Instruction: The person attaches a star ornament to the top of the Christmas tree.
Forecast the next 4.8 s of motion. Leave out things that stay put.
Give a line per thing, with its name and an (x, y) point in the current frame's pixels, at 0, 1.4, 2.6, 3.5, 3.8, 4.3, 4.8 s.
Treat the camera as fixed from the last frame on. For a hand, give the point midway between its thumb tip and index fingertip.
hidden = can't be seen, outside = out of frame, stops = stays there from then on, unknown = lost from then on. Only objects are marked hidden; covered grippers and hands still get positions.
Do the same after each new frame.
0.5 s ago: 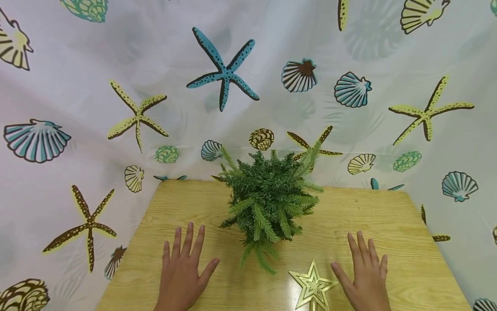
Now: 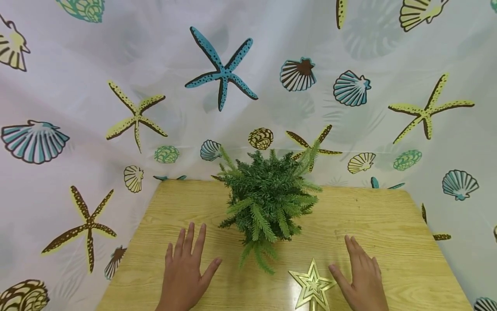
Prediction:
left hand: (204, 234) (212, 224) (220, 218) (222, 213) (222, 213) (226, 211) (225, 207)
right hand: (316, 241) (310, 251) (304, 268) (304, 280) (301, 284) stops

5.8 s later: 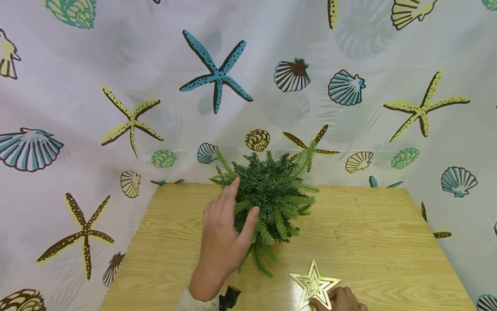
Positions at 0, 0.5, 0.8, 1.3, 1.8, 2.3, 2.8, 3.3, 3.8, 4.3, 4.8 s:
gold star tree topper: (315, 284) (320, 284) (321, 283) (324, 285) (324, 288) (320, 287) (320, 280) (321, 269) (326, 258) (338, 246) (342, 233)
left hand: (237, 189) (239, 184) (250, 183) (259, 184) (261, 182) (259, 182) (255, 187) stops
right hand: (299, 286) (302, 285) (304, 284) (304, 289) (309, 292) (300, 287) (298, 283) (301, 275) (304, 266) (311, 252) (315, 244)

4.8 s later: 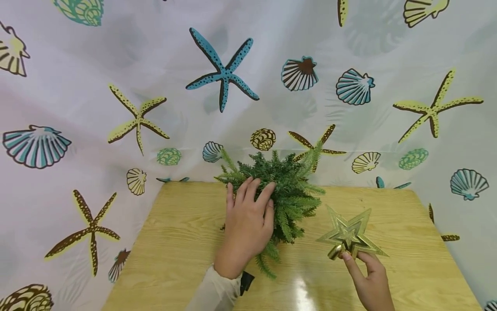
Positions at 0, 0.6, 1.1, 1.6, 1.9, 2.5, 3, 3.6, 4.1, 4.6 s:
gold star tree topper: (349, 234) (354, 223) (358, 211) (360, 203) (358, 196) (356, 186) (347, 174) (328, 164) (313, 161) (297, 161)
right hand: (321, 245) (323, 236) (329, 231) (334, 226) (327, 217) (323, 207) (314, 197) (298, 188) (289, 186) (276, 185)

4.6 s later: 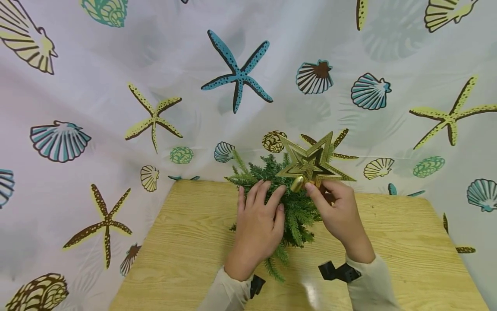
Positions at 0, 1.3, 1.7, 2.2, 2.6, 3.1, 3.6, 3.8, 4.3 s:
gold star tree topper: (311, 164) (298, 166) (295, 167) (295, 168) (295, 170) (296, 172) (298, 168) (296, 167) hidden

